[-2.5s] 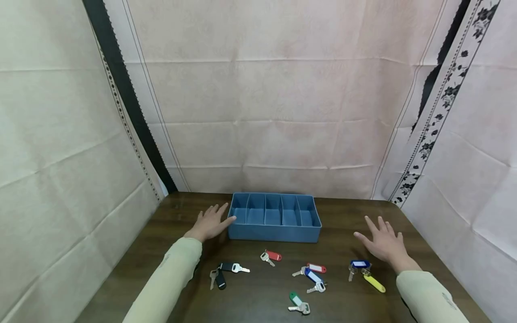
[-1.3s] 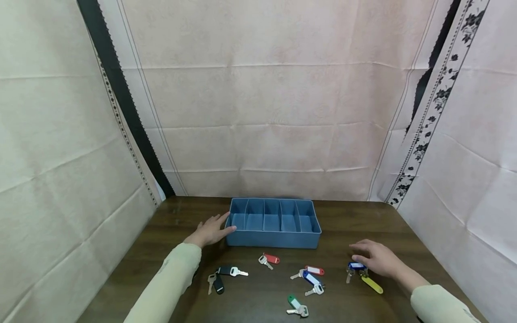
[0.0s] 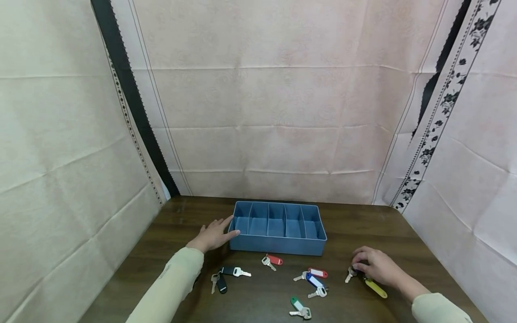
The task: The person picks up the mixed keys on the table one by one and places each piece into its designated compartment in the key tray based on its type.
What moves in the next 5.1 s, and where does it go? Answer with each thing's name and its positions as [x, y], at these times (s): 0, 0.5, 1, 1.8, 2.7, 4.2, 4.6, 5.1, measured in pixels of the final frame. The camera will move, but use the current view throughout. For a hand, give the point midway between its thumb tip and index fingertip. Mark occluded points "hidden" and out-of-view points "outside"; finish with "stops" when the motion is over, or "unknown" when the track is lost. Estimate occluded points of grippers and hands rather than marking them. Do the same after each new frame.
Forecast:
key with blue tag: [352, 272] [349, 264] [346, 248] [329, 220] [313, 237] stops
right hand: [351, 266] [349, 259] [346, 238] [330, 209] [318, 208] [330, 216] [332, 218] [331, 227]

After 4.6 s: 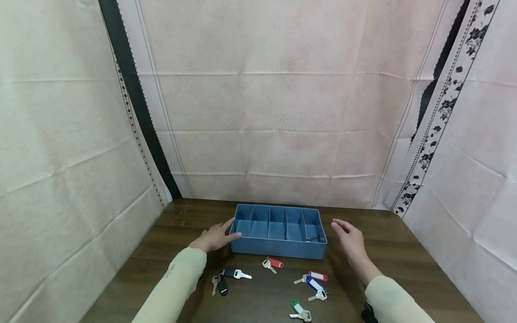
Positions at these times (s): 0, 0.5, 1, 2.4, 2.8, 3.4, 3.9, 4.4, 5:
right hand: [332, 221] [332, 229] [327, 244] [326, 278] [325, 284] [324, 289] stops

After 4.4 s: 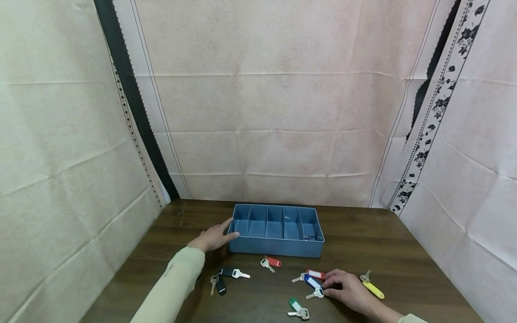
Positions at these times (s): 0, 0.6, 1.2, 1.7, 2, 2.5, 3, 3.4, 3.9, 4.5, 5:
key with blue tag: [315, 287] [315, 286] [320, 277] [322, 266] [321, 254] [318, 242] [316, 227] [315, 221] [313, 221] [315, 238] [315, 238]
right hand: [321, 291] [321, 290] [321, 274] [319, 257] [319, 245] [317, 230] [315, 215] [315, 210] [313, 208] [316, 209] [319, 211]

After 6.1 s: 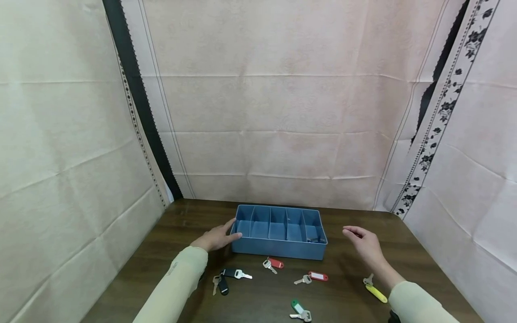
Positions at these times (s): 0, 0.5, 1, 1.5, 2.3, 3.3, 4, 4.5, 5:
key with yellow tag: [374, 291] [374, 291] [374, 291] [374, 291] [375, 292] [374, 290] [353, 268] [353, 258] [345, 247]
right hand: [341, 229] [352, 240] [360, 258] [365, 273] [363, 282] [361, 280] [357, 260] [354, 249] [346, 237]

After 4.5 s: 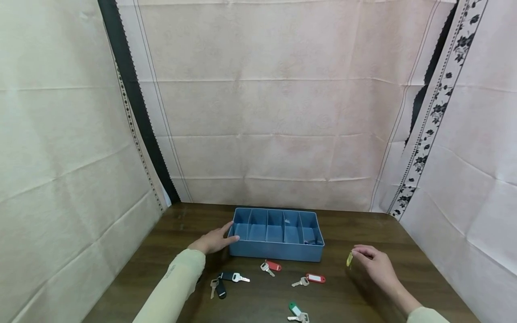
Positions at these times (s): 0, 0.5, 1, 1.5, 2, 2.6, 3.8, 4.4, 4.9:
key with yellow tag: [350, 259] [342, 248] [328, 237] [315, 223] [303, 219] [297, 220] [294, 239] stops
right hand: [350, 250] [343, 238] [330, 227] [317, 213] [305, 209] [299, 211] [302, 210] [304, 213] [300, 218]

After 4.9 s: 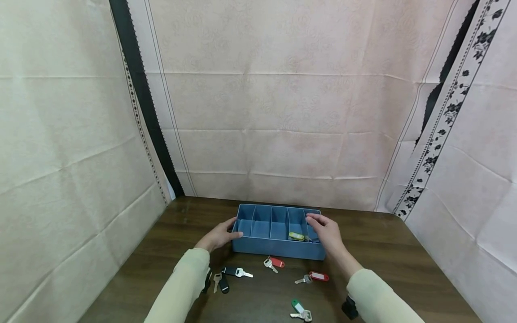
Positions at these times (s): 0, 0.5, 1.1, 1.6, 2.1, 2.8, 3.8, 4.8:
key with green tag: [301, 310] [301, 310] [301, 310] [301, 310] [301, 310] [299, 310] [298, 305] [297, 297]
right hand: [306, 216] [304, 228] [306, 253] [309, 282] [308, 302] [304, 315] [304, 311] [297, 285]

